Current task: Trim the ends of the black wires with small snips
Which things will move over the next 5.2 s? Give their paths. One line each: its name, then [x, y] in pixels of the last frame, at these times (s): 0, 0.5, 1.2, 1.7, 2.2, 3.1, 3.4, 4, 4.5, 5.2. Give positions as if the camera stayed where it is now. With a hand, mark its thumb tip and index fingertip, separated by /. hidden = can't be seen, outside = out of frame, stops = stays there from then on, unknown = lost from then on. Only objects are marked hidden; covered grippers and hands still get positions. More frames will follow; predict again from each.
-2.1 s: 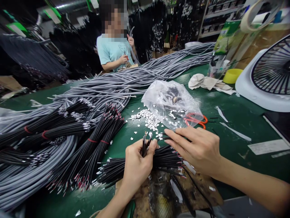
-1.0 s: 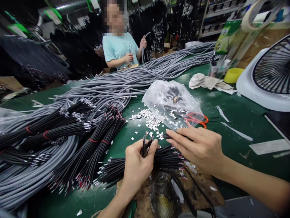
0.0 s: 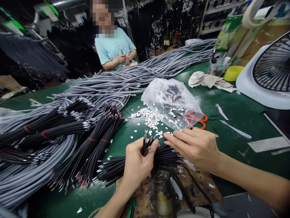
small bunch of black wires: [145, 146] [148, 148] [144, 138] [146, 144] [146, 146] [142, 149] [146, 149] [149, 149] [145, 138] [147, 146]
small dark snips: [168, 145] [171, 156] [182, 135] [180, 145] [170, 135] [184, 138] [174, 152] [176, 143] [180, 136] [180, 144]
left hand: [158, 141]/[156, 152] [161, 144]/[157, 157] [156, 135]/[157, 138] [158, 139]/[157, 148] [157, 139]/[153, 153] [159, 143]/[160, 146] [161, 144]/[162, 149] [165, 149]/[165, 150] [156, 135]/[156, 135] [158, 141]/[158, 142]
right hand: [170, 143]/[165, 136] [174, 143]/[168, 143] [178, 134]/[168, 128] [172, 141]/[161, 133] [171, 139]/[166, 129] [170, 134]/[167, 131] [175, 141]/[166, 138] [172, 146]/[172, 149] [173, 135]/[167, 134] [170, 142]/[159, 137]

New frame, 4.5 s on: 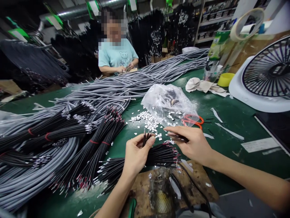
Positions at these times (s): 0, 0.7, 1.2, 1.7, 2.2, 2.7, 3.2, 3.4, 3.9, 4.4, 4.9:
small bunch of black wires: [145, 140] [147, 147] stops
small dark snips: [178, 137] [178, 145] [166, 139] [166, 139] [164, 141] [173, 148] [170, 145] [171, 142] stops
left hand: [156, 136]/[156, 136] [157, 142]/[157, 143] [157, 142]/[157, 144] [157, 142]/[156, 144] [158, 144]/[157, 146] [157, 142]/[159, 149] [160, 144]/[160, 150] [161, 145]/[158, 150] [160, 143]/[152, 149] [162, 144]/[159, 146] [162, 145]/[156, 148]
right hand: [171, 137]/[166, 135] [169, 143]/[158, 138] [168, 142]/[163, 133] [168, 142]/[164, 133] [168, 144]/[163, 135] [169, 141]/[161, 136] [166, 144]/[162, 144] [164, 142]/[162, 145] [162, 143]/[162, 147] [163, 141]/[160, 141] [163, 142]/[160, 143]

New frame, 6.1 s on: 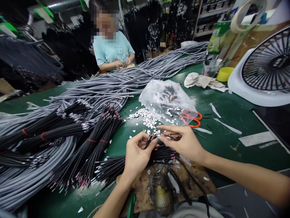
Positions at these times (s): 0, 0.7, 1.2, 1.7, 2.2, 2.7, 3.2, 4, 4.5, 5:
small bunch of black wires: [148, 142] [140, 135] [145, 142] [145, 146] stops
small dark snips: [171, 137] [169, 141] [174, 140] [164, 133] [163, 137] [174, 136] [172, 144] [172, 136] [170, 139] [169, 139]
left hand: [159, 140]/[155, 143] [150, 132]/[151, 133] [154, 138]/[155, 141] [155, 139]/[155, 142] [155, 141]/[156, 141] [155, 138]/[157, 150] [156, 140]/[159, 148] [159, 140]/[158, 146] stops
right hand: [162, 138]/[157, 126] [169, 141]/[160, 137] [166, 141]/[155, 131] [166, 136]/[162, 127] [168, 139]/[161, 132] [162, 138]/[158, 131] [164, 141]/[159, 139] [162, 136]/[158, 135] [164, 140]/[160, 138] [164, 139]/[161, 139]

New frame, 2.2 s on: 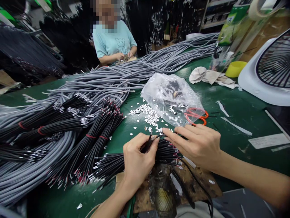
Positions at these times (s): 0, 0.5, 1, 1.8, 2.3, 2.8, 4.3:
small bunch of black wires: [147, 145] [146, 143] [149, 145] [148, 143] [149, 144] [148, 143] [153, 141]
small dark snips: [166, 136] [179, 136] [176, 144] [176, 135] [174, 139] stops
left hand: [157, 140]/[159, 140] [158, 137]/[159, 149] [159, 139]/[162, 148] [162, 139]/[161, 146] [163, 140]/[159, 148] [163, 139]/[159, 147] [165, 142]/[155, 146]
right hand: [171, 138]/[165, 131] [166, 137]/[161, 129] [168, 141]/[162, 138] [165, 135]/[160, 134] [167, 139]/[163, 137] [167, 138]/[164, 138] [169, 140]/[158, 132]

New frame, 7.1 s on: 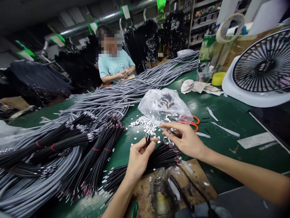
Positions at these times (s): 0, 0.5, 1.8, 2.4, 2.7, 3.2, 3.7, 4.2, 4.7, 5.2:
small bunch of black wires: [148, 142] [147, 145] [144, 152] [149, 154] [147, 145] [142, 144] [142, 150] [141, 154] stops
small dark snips: [175, 133] [173, 146] [165, 142] [171, 141] [173, 143] [169, 145] [172, 151] [162, 141] [161, 143] [160, 143]
left hand: [157, 142]/[159, 142] [156, 144]/[156, 143] [155, 146]/[157, 146] [162, 150]/[163, 155] [156, 145]/[156, 147] [152, 142]/[153, 142] [152, 145]/[153, 146] [153, 147]/[153, 149] stops
right hand: [165, 133]/[159, 131] [167, 141]/[155, 136] [166, 145]/[160, 139] [162, 142]/[165, 146] [166, 142]/[165, 146] [170, 144]/[159, 139] [163, 149]/[153, 139] [164, 143]/[159, 135] stops

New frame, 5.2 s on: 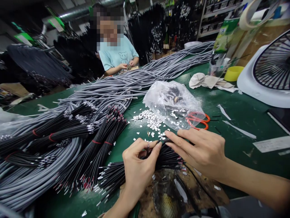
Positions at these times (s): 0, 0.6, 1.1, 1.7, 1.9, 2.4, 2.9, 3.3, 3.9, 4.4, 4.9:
small bunch of black wires: [146, 152] [146, 153] [147, 150] [152, 155] [152, 152] [148, 138] [150, 149] [148, 152] [147, 155] stops
small dark snips: [169, 141] [169, 141] [168, 141] [172, 149] [174, 145] [181, 138] [180, 146] [178, 142] [169, 139] [167, 141] [167, 141]
left hand: [160, 144]/[159, 147] [160, 144]/[160, 146] [160, 144]/[161, 146] [165, 149]/[168, 149] [166, 150]/[166, 149] [156, 135]/[157, 133] [165, 144]/[163, 145] [160, 144]/[158, 146] [156, 145]/[157, 149] stops
right hand: [173, 143]/[168, 133] [173, 143]/[168, 133] [171, 141]/[166, 137] [177, 146]/[168, 144] [174, 147]/[169, 147] [174, 138]/[169, 135] [173, 144]/[160, 136] [169, 146]/[162, 131] [172, 143]/[167, 134] [172, 145]/[167, 137] [172, 146]/[168, 137]

